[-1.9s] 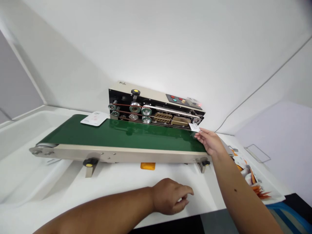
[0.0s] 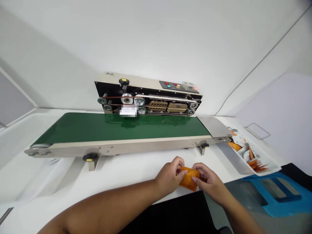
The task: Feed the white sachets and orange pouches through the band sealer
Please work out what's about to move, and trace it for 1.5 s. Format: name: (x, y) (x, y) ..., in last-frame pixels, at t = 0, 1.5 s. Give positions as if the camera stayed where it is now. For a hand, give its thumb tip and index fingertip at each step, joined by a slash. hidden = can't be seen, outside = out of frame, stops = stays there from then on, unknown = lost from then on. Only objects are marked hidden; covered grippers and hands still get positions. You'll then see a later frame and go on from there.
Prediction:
orange pouch: (189, 178) (177, 113)
right hand: (193, 177)/(192, 172) (158, 156)/(161, 148)

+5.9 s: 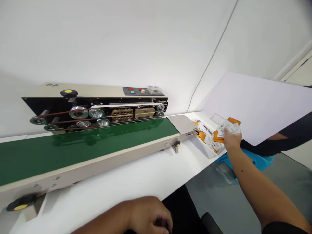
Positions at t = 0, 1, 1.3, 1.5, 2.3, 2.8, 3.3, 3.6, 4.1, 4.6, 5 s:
bunch of white sachets and orange pouches: hidden (157, 170) (159, 165) (161, 163) (148, 176) stops
orange pouch: hidden hidden (152, 171) (152, 172) (157, 169) (157, 168) (161, 174) (163, 175) (157, 164) (161, 133) (164, 115)
left hand: outside (161, 194)/(158, 163) (150, 177)/(157, 161) (153, 177)/(157, 163) (155, 170)/(160, 169) (154, 170)/(158, 167) (156, 178)/(158, 171) (157, 178)/(159, 166) (156, 169)/(153, 166) (156, 174)/(154, 165) (156, 178)/(157, 168)

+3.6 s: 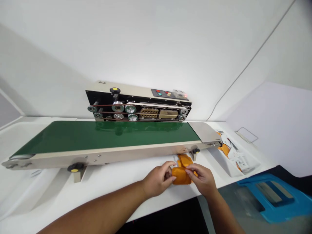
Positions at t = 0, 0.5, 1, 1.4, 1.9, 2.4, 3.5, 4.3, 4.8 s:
orange pouch: (181, 176) (176, 163) (181, 141) (186, 118) (183, 118) (21, 177) stops
white sachet: (173, 179) (173, 179) (173, 179) (173, 179) (173, 179) (173, 177) (179, 174) (180, 167) (195, 121)
left hand: (173, 178)/(176, 167) (175, 169)/(171, 165) (174, 173)/(172, 165) (173, 177)/(174, 168) (172, 177)/(175, 174) (174, 187)/(177, 172) (174, 173)/(172, 170) (177, 171)/(171, 171) (175, 174)/(172, 171)
right hand: (187, 170)/(186, 170) (185, 169)/(185, 162) unknown

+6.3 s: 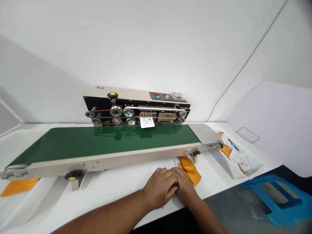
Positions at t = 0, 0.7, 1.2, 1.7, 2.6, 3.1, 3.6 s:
white sachet: hidden (178, 176) (183, 181) (189, 183) (178, 121) stops
orange pouch: hidden hidden hidden hidden (193, 177) (192, 175) (188, 169)
left hand: (176, 188)/(175, 187) (180, 189)/(179, 170) (175, 178)/(177, 176) (178, 187)/(175, 179) (175, 181)/(174, 179) (174, 181)/(174, 182) (174, 181)/(175, 183)
right hand: (174, 180)/(167, 175) (187, 173)/(188, 172) (189, 177)/(185, 168) (194, 173)/(194, 173) (201, 137)/(202, 132) (191, 179)/(188, 165) (193, 179)/(189, 177)

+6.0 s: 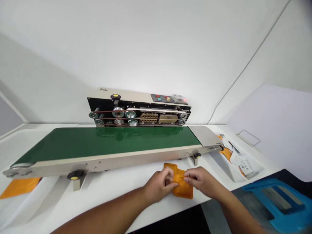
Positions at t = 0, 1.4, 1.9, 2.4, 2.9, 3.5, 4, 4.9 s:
orange pouch: (183, 187) (8, 183) stops
orange pouch: hidden (180, 179) (175, 179) (173, 177) (176, 173) (181, 185) (194, 155) (171, 123)
left hand: (177, 186)/(173, 179) (177, 188)/(178, 181) (173, 188)/(178, 178) (172, 183)/(178, 172) (173, 175)/(178, 173) (177, 178)/(173, 174) (177, 177)/(172, 172) (178, 192)/(178, 177)
right hand: (185, 178)/(187, 185) (195, 133)/(195, 129) (173, 184)/(171, 168) (179, 174)/(172, 171) (180, 176)/(180, 164) (184, 176)/(180, 177) (197, 147)/(195, 146) (193, 143)/(191, 137)

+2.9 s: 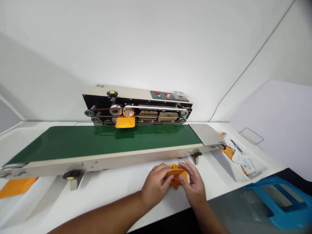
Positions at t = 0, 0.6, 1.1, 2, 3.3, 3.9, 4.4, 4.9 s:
orange pouch: (176, 173) (181, 186) (195, 155) (171, 122) stops
orange pouch: hidden hidden (180, 177) (179, 177) (183, 180) (177, 180) (176, 181) (185, 182)
left hand: (173, 176)/(178, 173) (177, 179)/(173, 175) (177, 178)/(172, 173) (177, 192)/(178, 177) (174, 183)/(182, 176) (172, 179)/(174, 168) (171, 177)/(170, 172) (174, 177)/(171, 167)
right hand: (180, 176)/(180, 164) (184, 177)/(180, 178) (198, 147)/(196, 146) (193, 143)/(192, 136) (182, 179)/(179, 174) (182, 175)/(181, 171) (181, 174)/(184, 172) (189, 174)/(187, 172)

